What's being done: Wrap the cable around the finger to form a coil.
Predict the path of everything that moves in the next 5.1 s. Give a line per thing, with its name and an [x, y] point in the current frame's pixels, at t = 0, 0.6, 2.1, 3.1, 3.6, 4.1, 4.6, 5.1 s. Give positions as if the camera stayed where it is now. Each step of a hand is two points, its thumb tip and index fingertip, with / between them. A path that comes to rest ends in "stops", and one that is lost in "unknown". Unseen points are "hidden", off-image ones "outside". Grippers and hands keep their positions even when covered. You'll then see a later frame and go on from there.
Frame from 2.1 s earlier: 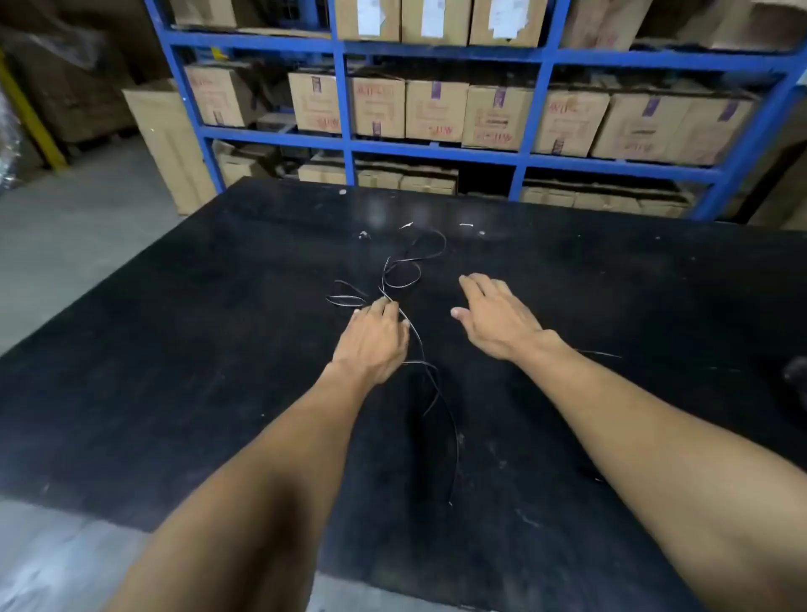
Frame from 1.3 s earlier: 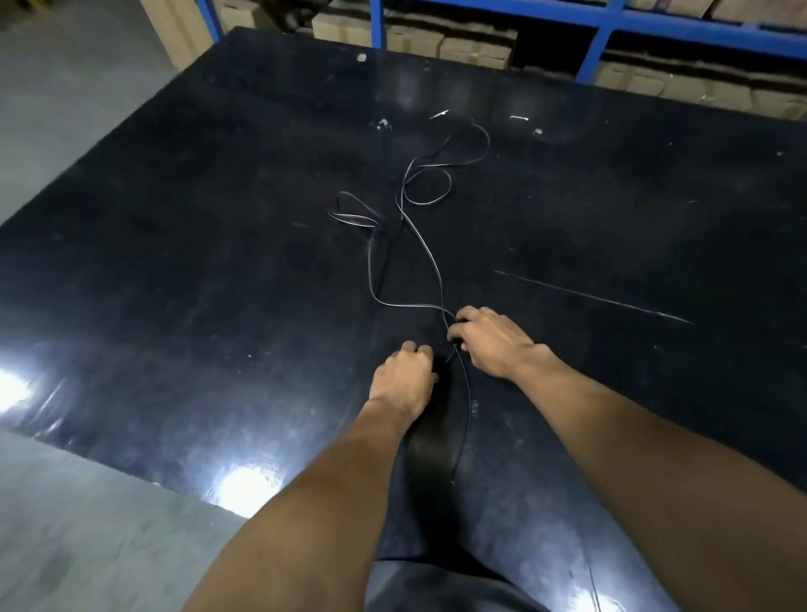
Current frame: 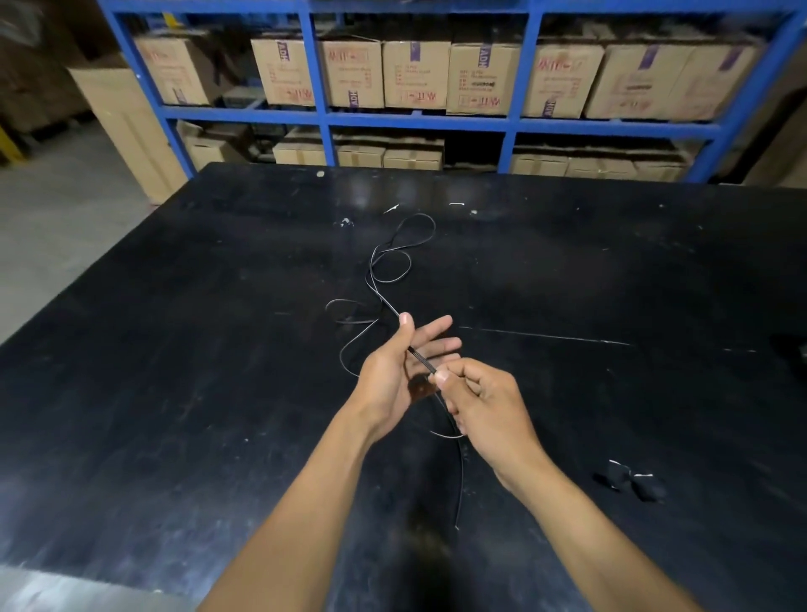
thin black cable: [393, 309] [381, 330] [372, 280] [367, 293] [386, 328] [388, 318] [358, 279] [348, 248]
left hand: [404, 314]/[447, 323] [328, 277]/[379, 263] [289, 272]/[330, 265] [305, 229]/[367, 219] [346, 263]/[407, 260] [352, 278]/[406, 279] [299, 217]/[344, 217] [280, 185]/[324, 182]
right hand: [440, 371]/[428, 389] [439, 419]/[434, 442] [384, 222]/[399, 222] [420, 341]/[406, 351] [419, 256]/[410, 265] [415, 196]/[412, 206] [378, 250]/[379, 260] [392, 324]/[383, 348]

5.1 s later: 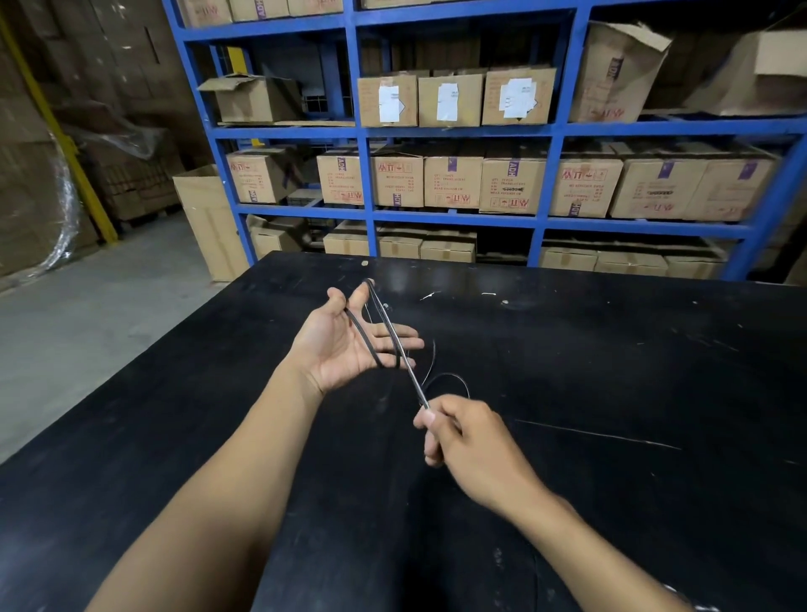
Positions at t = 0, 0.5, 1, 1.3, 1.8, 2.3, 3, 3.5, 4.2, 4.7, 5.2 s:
thin black cable: [393, 343] [397, 358] [413, 400] [430, 415] [392, 364] [389, 340] [417, 375] [435, 396] [404, 378] [391, 337] [406, 325]
left hand: [339, 286]/[374, 282] [350, 280]/[403, 271] [383, 327]/[443, 328] [406, 355]/[455, 361] [349, 305]/[388, 305] [342, 275]/[382, 273] [393, 297]/[449, 302] [416, 319]/[471, 330] [387, 312]/[433, 328] [370, 277]/[410, 299] [377, 268]/[414, 281]
right hand: [428, 413]/[420, 435] [431, 447]/[423, 463] [457, 330]/[450, 337] [444, 305]/[451, 304] [418, 341]/[420, 356] [407, 436]/[401, 459] [460, 348]/[447, 357] [468, 300]/[462, 299] [428, 295]/[433, 299] [437, 304]/[427, 303] [445, 353]/[420, 357]

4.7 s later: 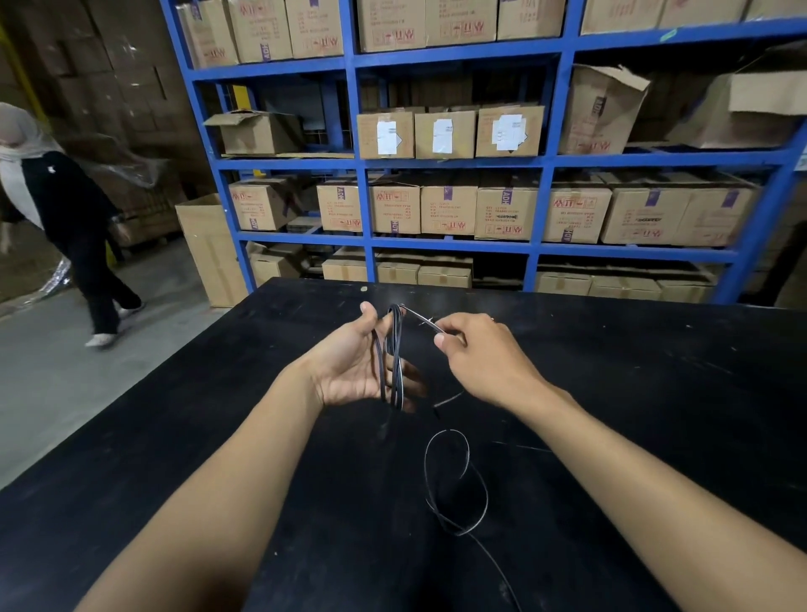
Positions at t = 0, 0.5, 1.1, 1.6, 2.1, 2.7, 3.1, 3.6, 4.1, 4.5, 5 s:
thin black cable: [395, 363] [409, 352] [415, 338] [424, 386] [442, 427] [420, 394] [403, 365] [393, 346] [410, 347] [412, 384] [430, 417]
left hand: [374, 305]/[412, 326] [381, 296]/[416, 308] [394, 274]/[442, 283] [428, 315]/[479, 323] [446, 357]/[492, 370] [403, 336]/[443, 364] [377, 315]/[415, 343] [366, 298]/[401, 325] [390, 286]/[436, 287] [410, 311]/[461, 319] [440, 342]/[489, 358]
right hand: [439, 331]/[430, 330] [448, 379]/[424, 383] [428, 468]/[416, 492] [482, 397]/[467, 397] [496, 312]/[484, 316] [457, 322]/[458, 323] [441, 342]/[436, 364] [420, 405]/[418, 427] [417, 445]/[412, 465] [473, 394]/[454, 394] [485, 314]/[472, 320]

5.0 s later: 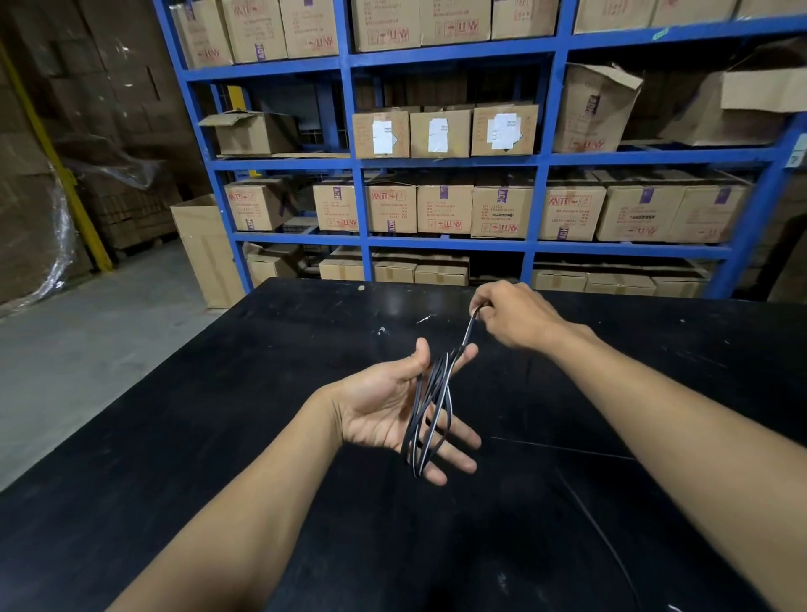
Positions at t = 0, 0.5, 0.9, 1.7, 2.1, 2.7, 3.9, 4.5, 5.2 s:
thin black cable: [429, 411] [410, 389] [397, 365] [410, 360] [409, 369] [430, 397] [398, 368] [424, 377] [439, 423]
left hand: [437, 337]/[486, 352] [402, 333]/[440, 380] [374, 316]/[417, 351] [390, 306]/[436, 307] [399, 308]/[447, 310] [430, 329]/[477, 341] [373, 319]/[420, 354] [412, 310]/[462, 317] [441, 364]/[468, 425]
right hand: [481, 310]/[469, 315] [447, 318]/[452, 325] [428, 371]/[430, 399] [413, 453]/[412, 469] [459, 415]/[456, 425] [476, 339]/[467, 345] [423, 396]/[426, 421] [448, 439]/[441, 431] [482, 335]/[487, 331]

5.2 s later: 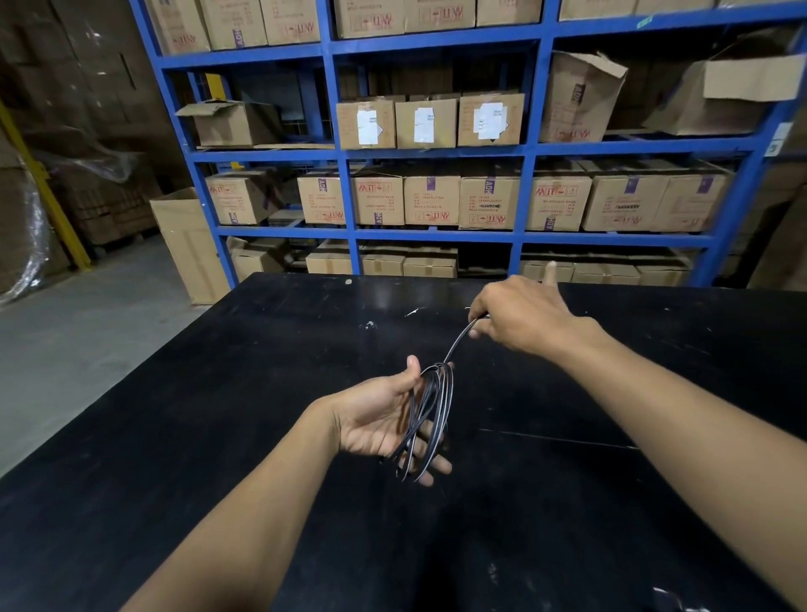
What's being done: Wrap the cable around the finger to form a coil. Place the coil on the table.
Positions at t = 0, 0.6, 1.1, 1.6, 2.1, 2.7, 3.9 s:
thin black cable: [426, 419] [426, 376] [429, 363] [433, 362] [450, 380] [486, 427] [535, 470]
left hand: [427, 359]/[456, 420] [397, 324]/[455, 359] [399, 322]/[449, 349] [401, 323]/[453, 349] [409, 317]/[440, 348] [470, 379]/[472, 387] [509, 423]/[527, 422]
right hand: [468, 329]/[474, 324] [442, 359]/[439, 351] [422, 369]/[440, 351] [432, 368]/[445, 358] [456, 362]/[457, 359] [490, 398]/[497, 401] [566, 439]/[557, 450]

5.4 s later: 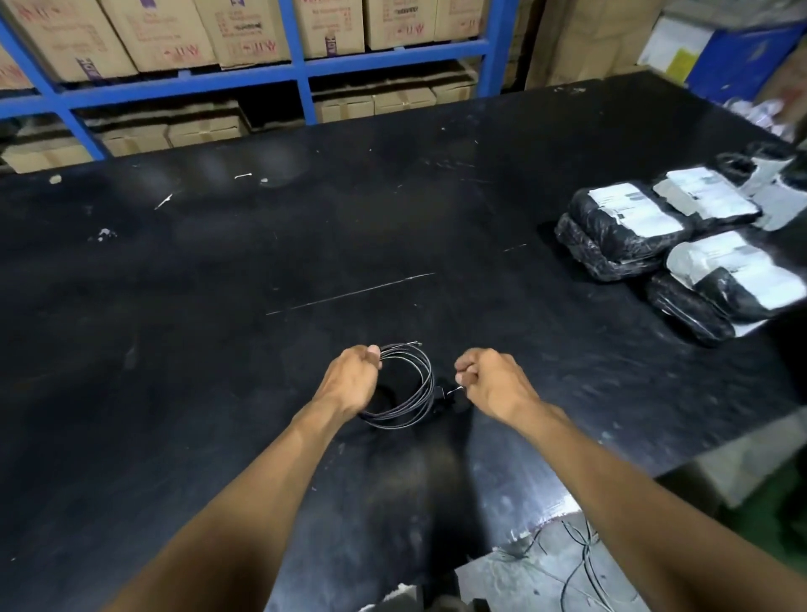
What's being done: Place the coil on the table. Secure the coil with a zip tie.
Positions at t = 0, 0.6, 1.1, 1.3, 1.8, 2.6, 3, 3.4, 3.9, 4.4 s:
thin black cable: [398, 385] [396, 378] [354, 336] [325, 338] [315, 348] [309, 330] [316, 324] [316, 327] [334, 337] [311, 338]
small black clip: [462, 389] [471, 395] [392, 302] [340, 320] [329, 306] [319, 273] [318, 268] [320, 274] [335, 282] [310, 283]
left hand: [372, 343]/[378, 369] [363, 338]/[376, 360] [322, 290]/[331, 323] [297, 284]/[306, 318] [287, 289]/[297, 318] [295, 268]/[295, 287] [298, 282]/[313, 296] [295, 283]/[302, 306] [308, 280]/[304, 320] [272, 281]/[286, 289]
right hand: [467, 379]/[455, 373] [469, 399]/[469, 400] [381, 318]/[377, 310] [341, 324]/[331, 319] [329, 319]/[324, 312] [332, 303]/[326, 294] [325, 270]/[322, 277] [321, 269]/[319, 271] [330, 257]/[330, 286] [328, 292]/[330, 317]

